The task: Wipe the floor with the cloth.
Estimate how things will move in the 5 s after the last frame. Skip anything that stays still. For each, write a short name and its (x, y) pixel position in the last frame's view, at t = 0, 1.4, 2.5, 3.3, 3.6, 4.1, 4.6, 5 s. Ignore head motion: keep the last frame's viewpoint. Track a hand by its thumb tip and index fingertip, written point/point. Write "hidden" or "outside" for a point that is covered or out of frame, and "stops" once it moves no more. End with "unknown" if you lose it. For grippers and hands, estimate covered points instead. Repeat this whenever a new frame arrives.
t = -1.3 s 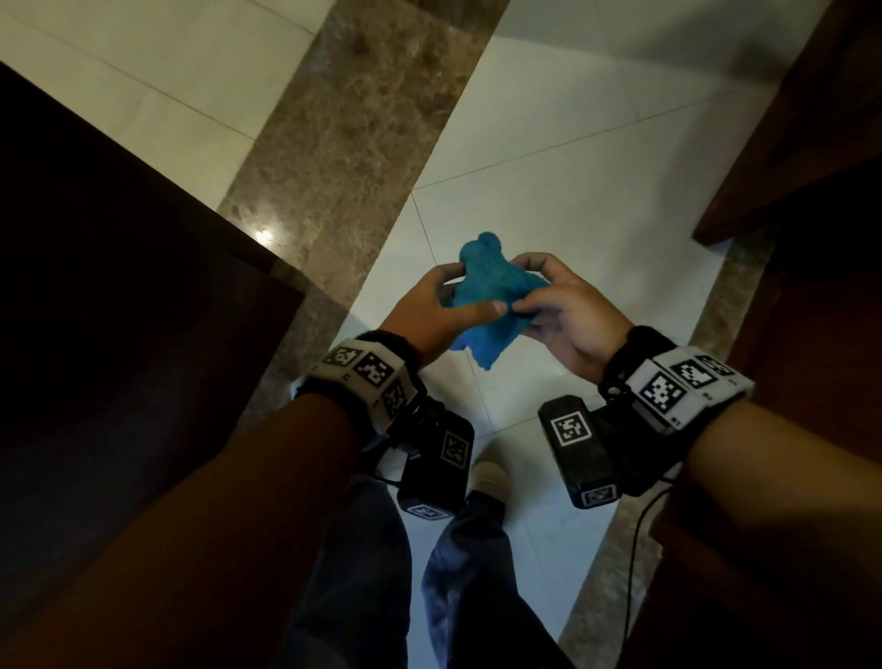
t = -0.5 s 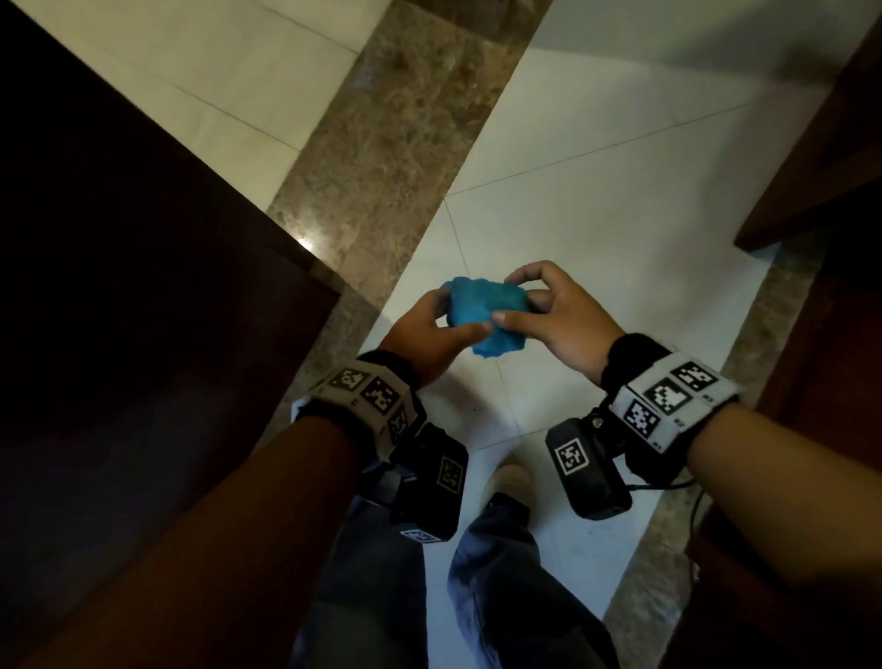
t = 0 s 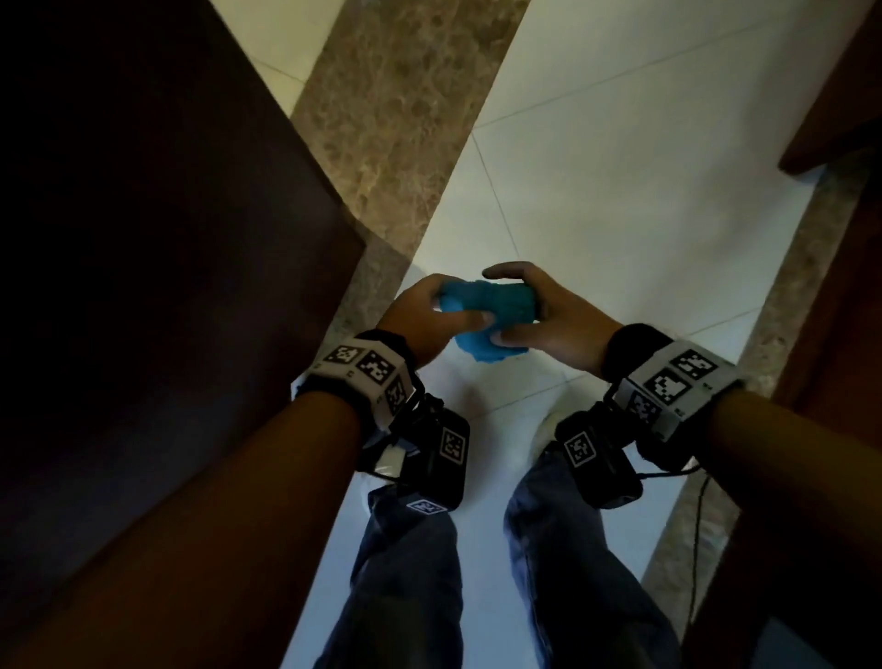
blue cloth: (491, 317) (456, 287) (425, 279) (428, 270) (425, 279) (456, 266) (484, 260) (477, 262)
left hand: (487, 316)/(468, 291) (412, 314)/(400, 278) (407, 343)/(405, 283) stops
right hand: (490, 334)/(483, 291) (462, 286)/(457, 273) (434, 288)/(422, 269) (436, 274)/(424, 263) (434, 285)/(420, 277) (459, 275)/(450, 260) (483, 271)/(483, 254) (473, 273)/(473, 258)

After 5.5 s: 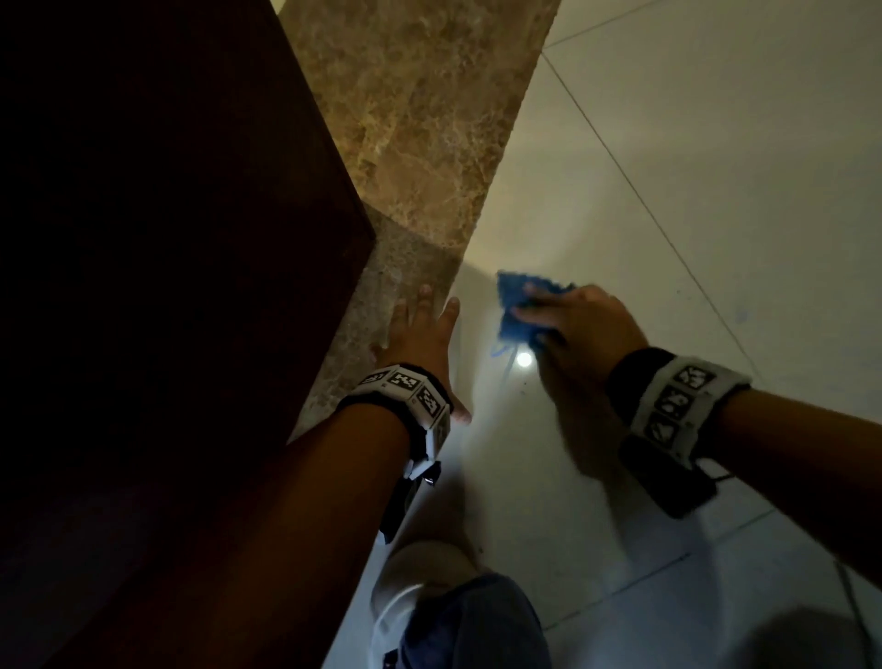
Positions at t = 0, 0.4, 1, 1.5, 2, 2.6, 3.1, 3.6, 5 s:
blue cloth: (525, 306) (525, 316) (591, 251) (604, 270) (614, 300) (634, 273) (678, 249) (670, 283) (725, 273)
left hand: (465, 417)/(452, 295) (464, 418)/(452, 294) (462, 417)/(453, 294) (473, 410)/(458, 294) (579, 399)/(556, 297) (583, 412)/(570, 295) (577, 416)/(566, 297) stops
right hand: (536, 333)/(514, 308) (535, 341)/(515, 321) (592, 274)/(579, 248) (605, 305)/(593, 268) (627, 329)/(601, 295) (655, 290)/(629, 268) (680, 273)/(669, 238) (657, 310)/(645, 279) (730, 287)/(716, 261)

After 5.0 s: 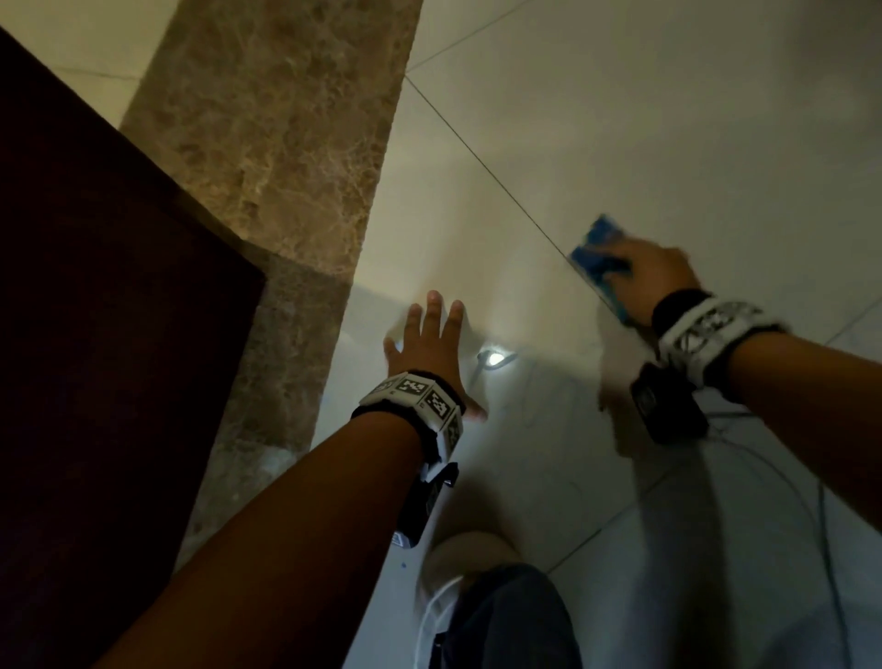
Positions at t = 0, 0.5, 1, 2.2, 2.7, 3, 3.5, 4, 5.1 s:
blue cloth: (599, 255) (587, 241) (600, 272) (658, 279) (645, 285) (739, 264) (668, 276) (649, 299) (766, 280)
left hand: (480, 416)/(453, 301) (481, 417)/(454, 301) (524, 412)/(499, 286) (561, 404)/(557, 281) (561, 403)/(558, 278) (561, 403)/(558, 278) (564, 404)/(559, 279) (637, 392)/(635, 267) (624, 392)/(637, 271)
right hand: (604, 267)/(590, 245) (588, 259)/(574, 236) (590, 302)/(578, 273) (657, 307)/(642, 276) (650, 311)/(629, 283) (736, 281)/(725, 252) (658, 298)/(642, 283) (656, 321)/(635, 294) (775, 300)/(763, 273)

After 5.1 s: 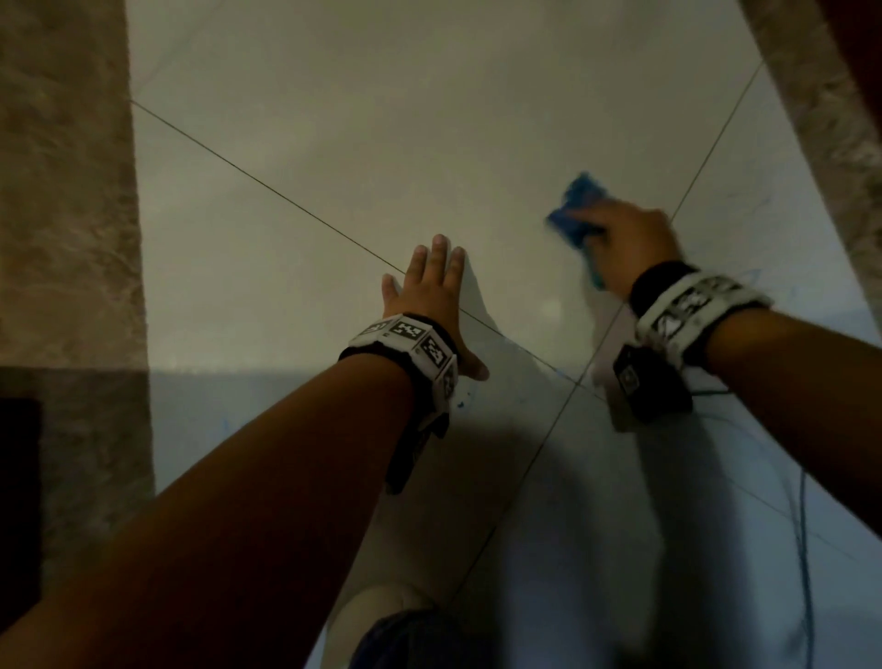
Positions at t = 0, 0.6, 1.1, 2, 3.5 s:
blue cloth: (577, 214) (610, 201) (620, 201) (605, 231) (605, 228)
left hand: (482, 375)/(456, 245) (487, 372)/(459, 243) (505, 356)/(502, 223) (554, 343)/(525, 220) (587, 373)/(564, 234)
right hand: (590, 232)/(574, 206) (611, 228)/(604, 194) (625, 224)/(614, 191) (613, 256)/(586, 225) (622, 249)/(595, 224)

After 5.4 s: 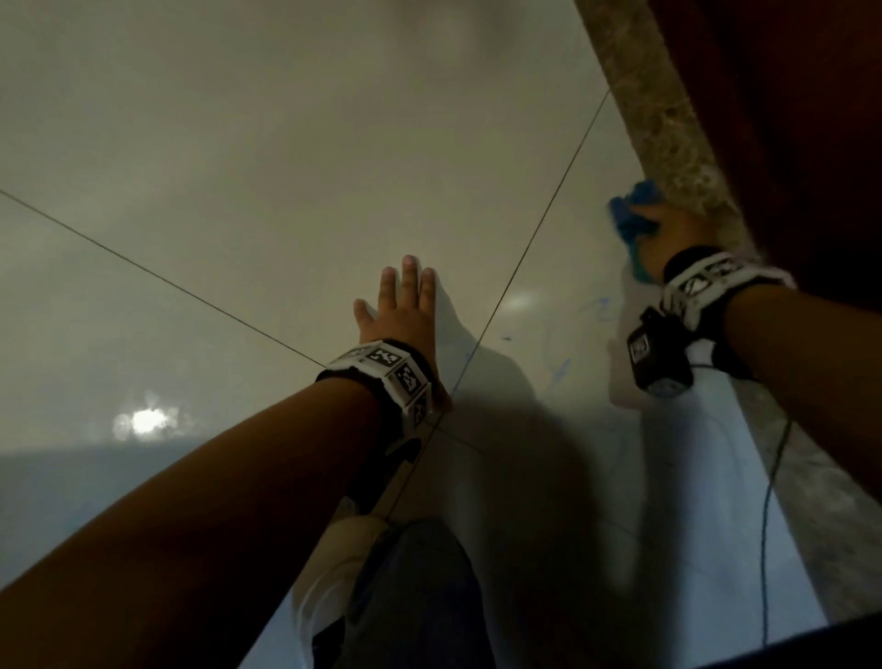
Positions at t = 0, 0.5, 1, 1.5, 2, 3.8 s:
blue cloth: (635, 218) (614, 200) (621, 204) (623, 197) (521, 226) (283, 311)
left hand: (446, 409)/(421, 267) (446, 409)/(423, 266) (445, 408)/(424, 266) (443, 403)/(424, 264) (447, 406)/(425, 264) (142, 566)/outside
right hand: (618, 220)/(608, 208) (601, 211)/(591, 192) (609, 207)/(588, 196) (623, 206)/(608, 179) (544, 238)/(508, 229) (309, 342)/(268, 313)

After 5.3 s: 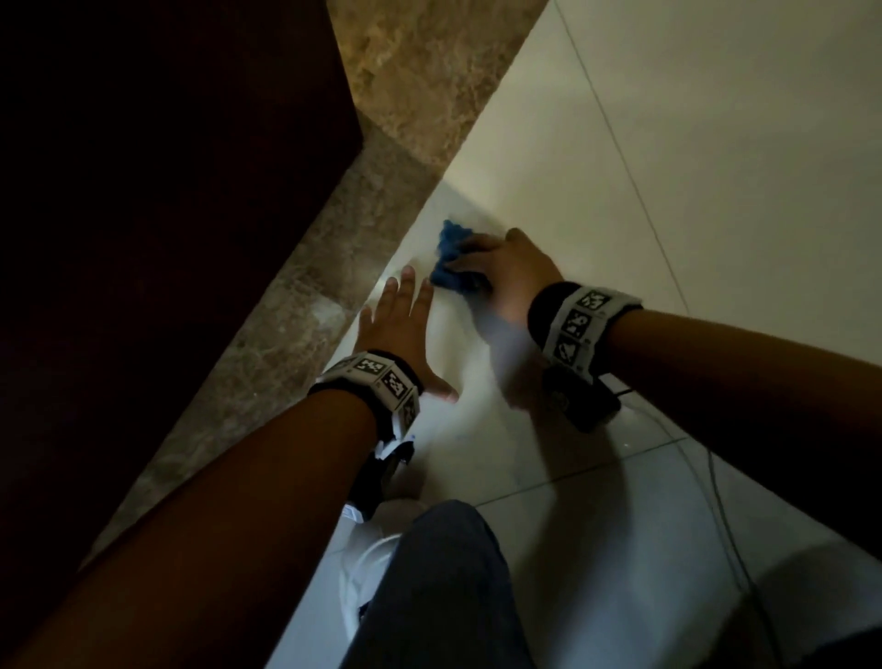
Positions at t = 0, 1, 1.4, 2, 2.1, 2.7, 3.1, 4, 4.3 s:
blue cloth: (456, 258) (513, 215) (518, 225) (515, 230) (461, 272) (520, 243) (525, 245) (572, 257) (510, 276)
right hand: (485, 279)/(460, 286) (524, 244)/(494, 216) (534, 249)/(499, 227) (520, 258)/(498, 225) (478, 297)/(449, 273) (526, 263)/(509, 246) (542, 259)/(514, 246) (568, 282)/(558, 258) (504, 298)/(495, 277)

